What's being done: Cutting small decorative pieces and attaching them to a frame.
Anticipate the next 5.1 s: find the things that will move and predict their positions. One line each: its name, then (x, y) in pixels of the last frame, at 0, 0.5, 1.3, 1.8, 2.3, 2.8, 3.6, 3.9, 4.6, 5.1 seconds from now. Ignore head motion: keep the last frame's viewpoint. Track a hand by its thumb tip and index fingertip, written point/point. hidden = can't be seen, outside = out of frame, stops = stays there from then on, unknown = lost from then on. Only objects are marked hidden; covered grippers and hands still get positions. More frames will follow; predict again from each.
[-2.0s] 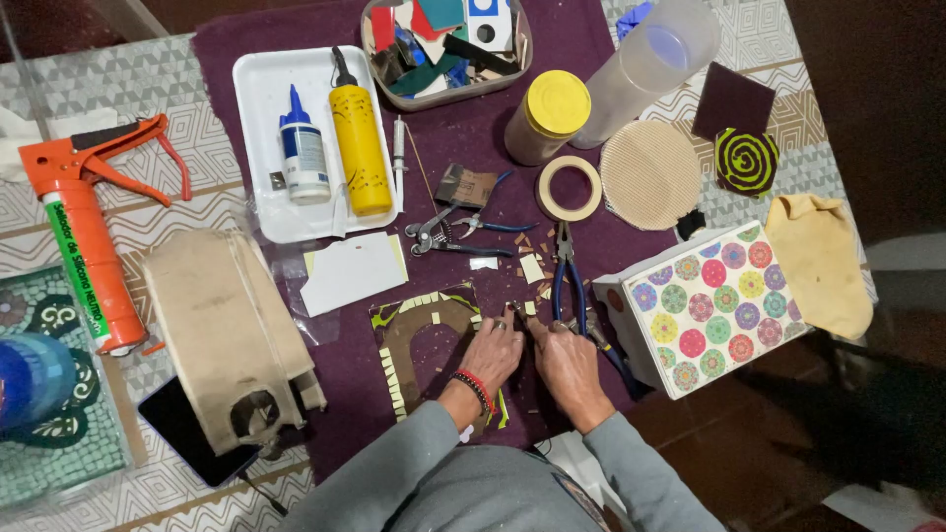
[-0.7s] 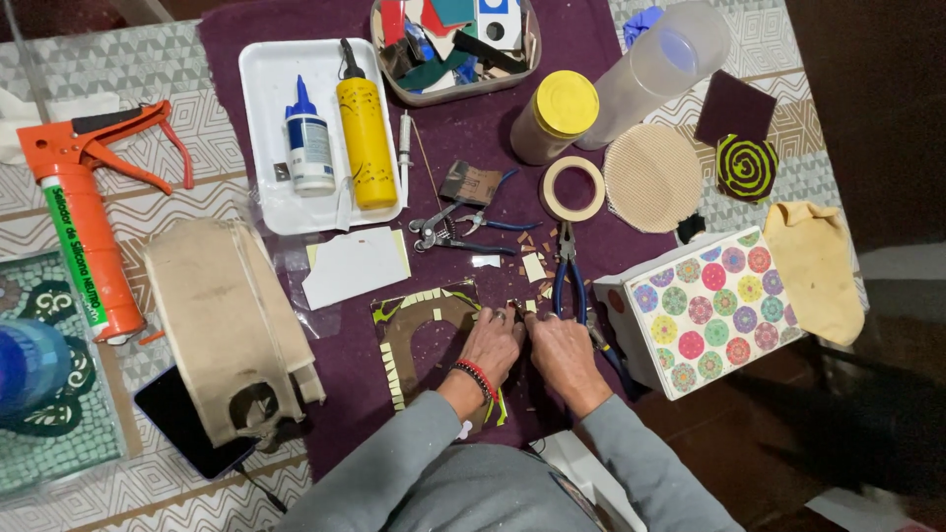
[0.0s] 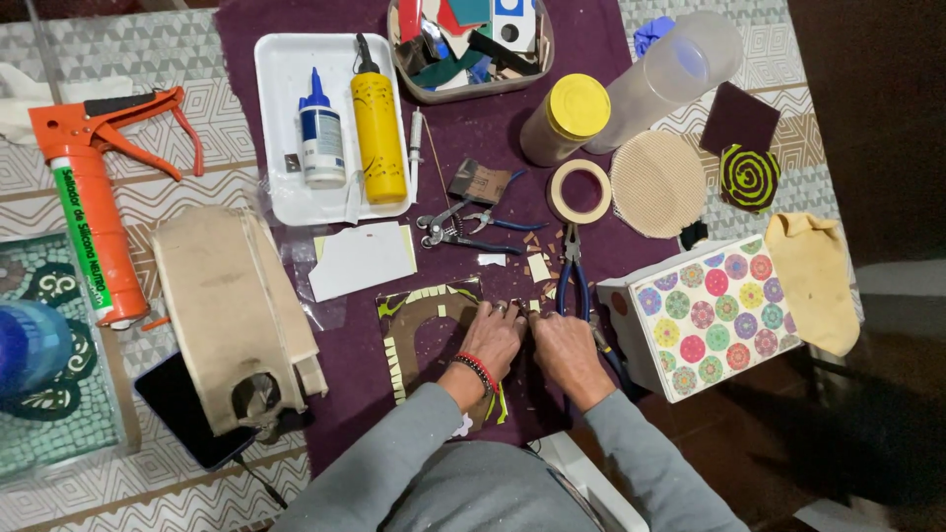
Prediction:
blue-handled pliers: (571, 272) (571, 272) (571, 272) (570, 265) (571, 262) (558, 340) stops
small cream tile piece: (514, 304) (515, 304) (519, 307) (510, 300) (500, 291) (521, 292) (533, 297) stops
left hand: (503, 344)/(520, 322) (498, 350)/(518, 321) (503, 304)/(508, 294) (507, 300)/(507, 304) (492, 294)/(486, 289) (512, 284)/(512, 284) (532, 296)/(532, 294) (542, 298)/(543, 296) (533, 299)/(536, 297) (530, 299)/(533, 296)
right hand: (549, 338)/(541, 328) (547, 340)/(538, 320) (563, 302)/(560, 271) (554, 311)/(573, 301) (559, 294)/(573, 298) (567, 382)/(555, 386) (567, 378)/(568, 394) (576, 383)/(580, 356) (563, 383)/(575, 382) (562, 384)/(575, 385)

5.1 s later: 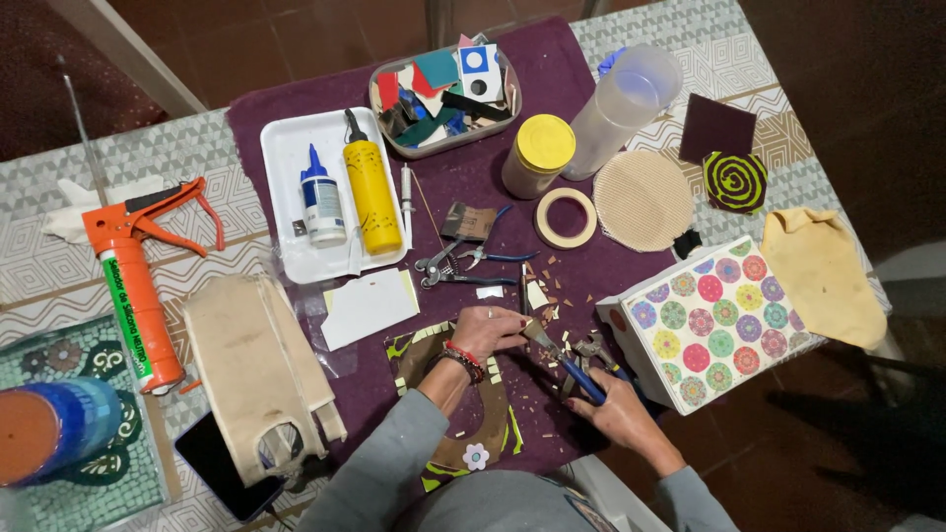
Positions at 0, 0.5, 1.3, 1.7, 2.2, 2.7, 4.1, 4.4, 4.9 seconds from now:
blue-handled pliers: (565, 364) (569, 364) (564, 366) (563, 366) (560, 360) (561, 356) (564, 344) (576, 325) (564, 308)
small cream tile piece: (526, 322) (511, 306) (523, 322) (524, 327) (524, 320) (527, 315) (519, 297) stops
left hand: (521, 323)/(524, 320) (502, 304)/(505, 299) (517, 317)/(521, 313) (522, 322)/(525, 318) (522, 316)/(526, 311) (523, 313)/(527, 306) (511, 301)/(509, 290) (510, 307)/(513, 291) (514, 309)/(509, 296)
right hand: (572, 404)/(584, 404) (594, 413)/(579, 409) (602, 420)/(570, 366) (603, 412)/(569, 362) (598, 406)/(567, 363) (577, 396)/(578, 375) (579, 395)/(566, 348) (564, 367)/(575, 334) (531, 355)/(552, 318)

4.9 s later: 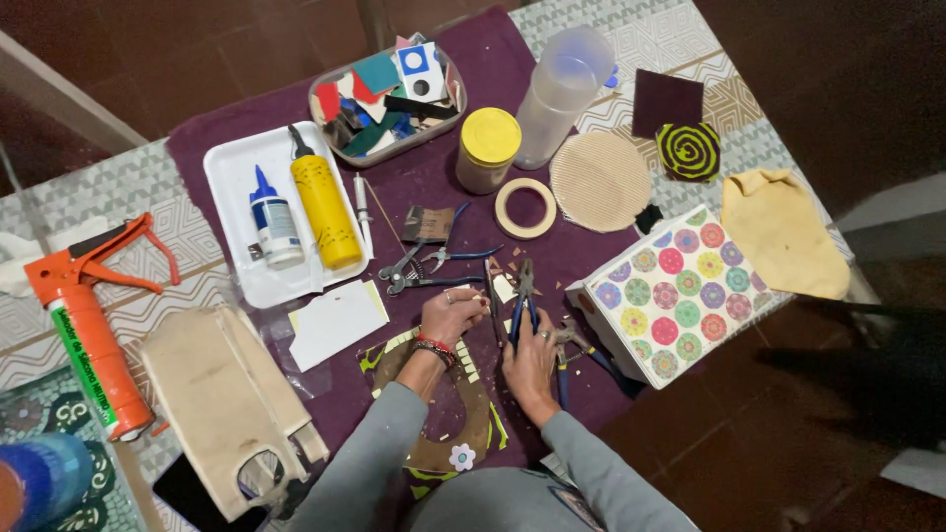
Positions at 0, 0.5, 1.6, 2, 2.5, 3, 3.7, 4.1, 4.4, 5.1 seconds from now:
tile cutting pliers with blue and yellow handles: (573, 350) (573, 350) (557, 369) (555, 360) (560, 359) (564, 360) (573, 351) (567, 357) (569, 356) (566, 369)
small cream tile piece: (483, 300) (483, 313) (501, 331) (510, 330) (515, 329) (521, 328) (513, 310) (501, 310) (502, 316) (502, 339)
left hand: (482, 306)/(477, 294) (477, 316)/(480, 307) (494, 337)/(500, 321) (502, 337)/(506, 322) (509, 331)/(511, 320) (515, 328)/(519, 318) (508, 302)/(512, 303) (496, 300)/(498, 301) (497, 324)/(500, 309) (494, 329)/(498, 326)
right hand: (508, 348)/(524, 309) (560, 412)/(619, 376) (604, 407)/(589, 362) (602, 394)/(586, 355) (595, 380)/(587, 368) (610, 392)/(591, 372) (592, 384)/(591, 368) (579, 393)/(575, 374) (578, 392)/(577, 384) (588, 408)/(583, 367)

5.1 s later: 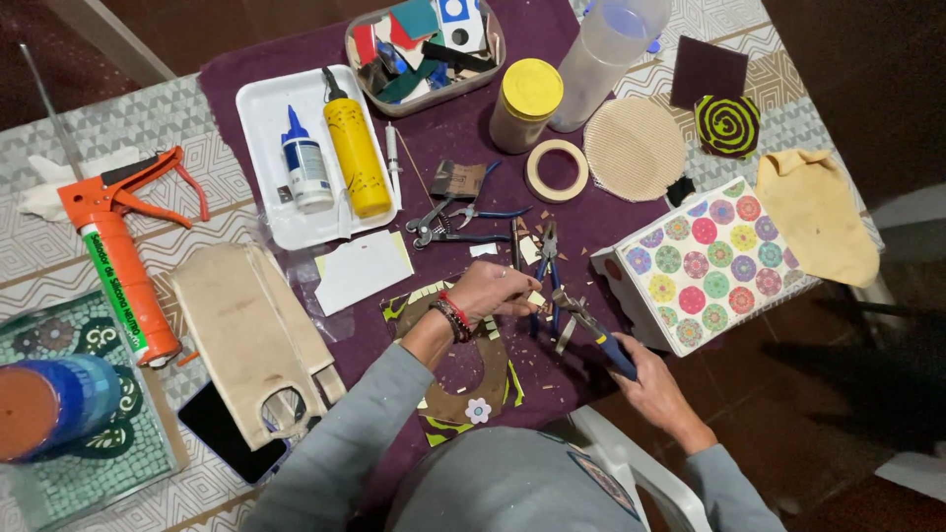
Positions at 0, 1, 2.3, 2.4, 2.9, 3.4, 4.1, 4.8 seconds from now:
small cream tile piece: (537, 299) (527, 292) (536, 298) (537, 299) (542, 300) (544, 300) (540, 300) (501, 312)
left hand: (530, 287)/(533, 286) (519, 289)/(523, 282) (528, 298)/(531, 282) (530, 299)/(533, 283) (536, 302)/(541, 289) (539, 303)/(543, 291) (535, 300)/(539, 289) (498, 322)/(504, 309)
right hand: (611, 376)/(610, 337) (609, 378)/(608, 340) (607, 372)/(608, 333) (609, 371)/(608, 332) (609, 377)/(604, 335) (612, 372)/(607, 340) (607, 371)/(607, 350) (582, 357)/(632, 345)

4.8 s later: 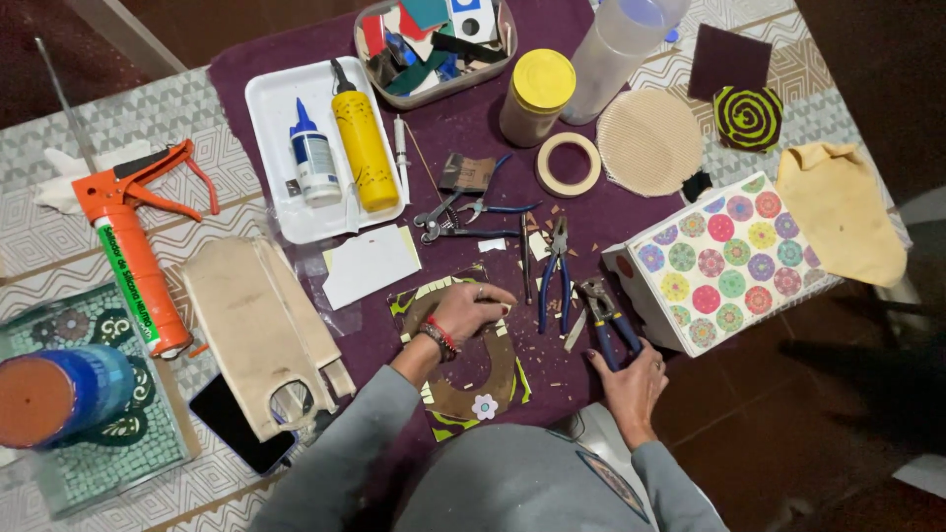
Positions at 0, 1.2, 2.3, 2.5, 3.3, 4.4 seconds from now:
blue-handled pliers: (557, 267) (557, 267) (557, 267) (557, 267) (557, 267) (581, 255)
left hand: (502, 317)/(509, 304) (491, 354)/(484, 357) (493, 357)/(485, 362) (493, 357)/(485, 362) (492, 358)/(487, 364) (539, 289)/(543, 276)
right hand: (588, 352)/(640, 340) (515, 350)/(525, 337) (515, 345)/(523, 338) (515, 346)/(522, 339) (518, 346)/(526, 341) (560, 313)/(570, 315)

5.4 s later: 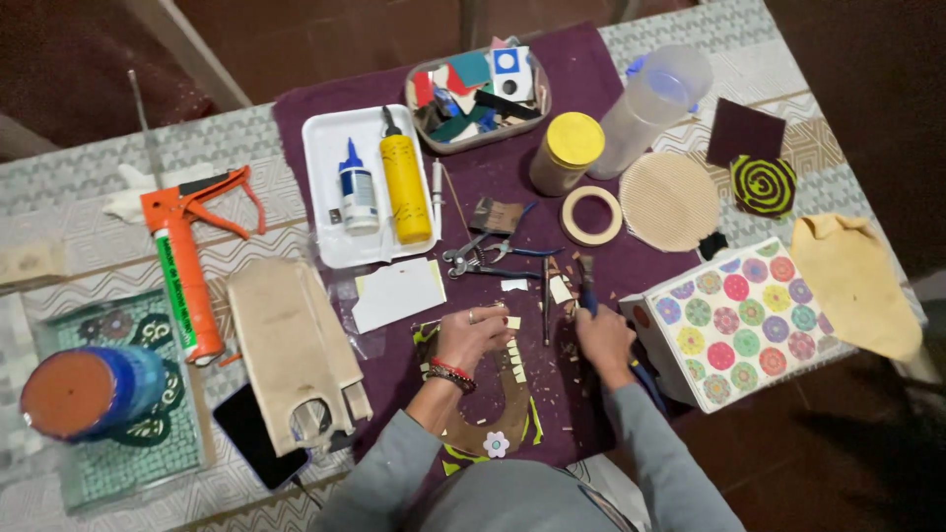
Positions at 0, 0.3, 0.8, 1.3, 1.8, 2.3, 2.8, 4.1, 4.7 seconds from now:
blue-handled pliers: (587, 290) (618, 303) (604, 404) (596, 386) (593, 378) (597, 364) (587, 362) (604, 379) (609, 375)
small cream tile piece: (513, 322) (514, 317) (562, 319) (568, 323) (568, 319) (575, 308) (568, 311) (555, 310) (546, 299)
left hand: (504, 327)/(503, 313) (502, 323)/(501, 309) (556, 313)/(559, 305) (561, 319)/(566, 314) (562, 317)/(565, 314) (576, 302)/(573, 296) (567, 306)/(582, 305) (554, 303)/(563, 301) (550, 305)/(550, 295)
right hand: (582, 312)/(591, 324) (612, 344)/(613, 327) (595, 434)/(586, 411) (589, 425)/(579, 403) (590, 418)/(594, 436) (593, 410)/(608, 424) (576, 411)/(591, 428) (610, 442)/(588, 406) (611, 435)/(594, 396)

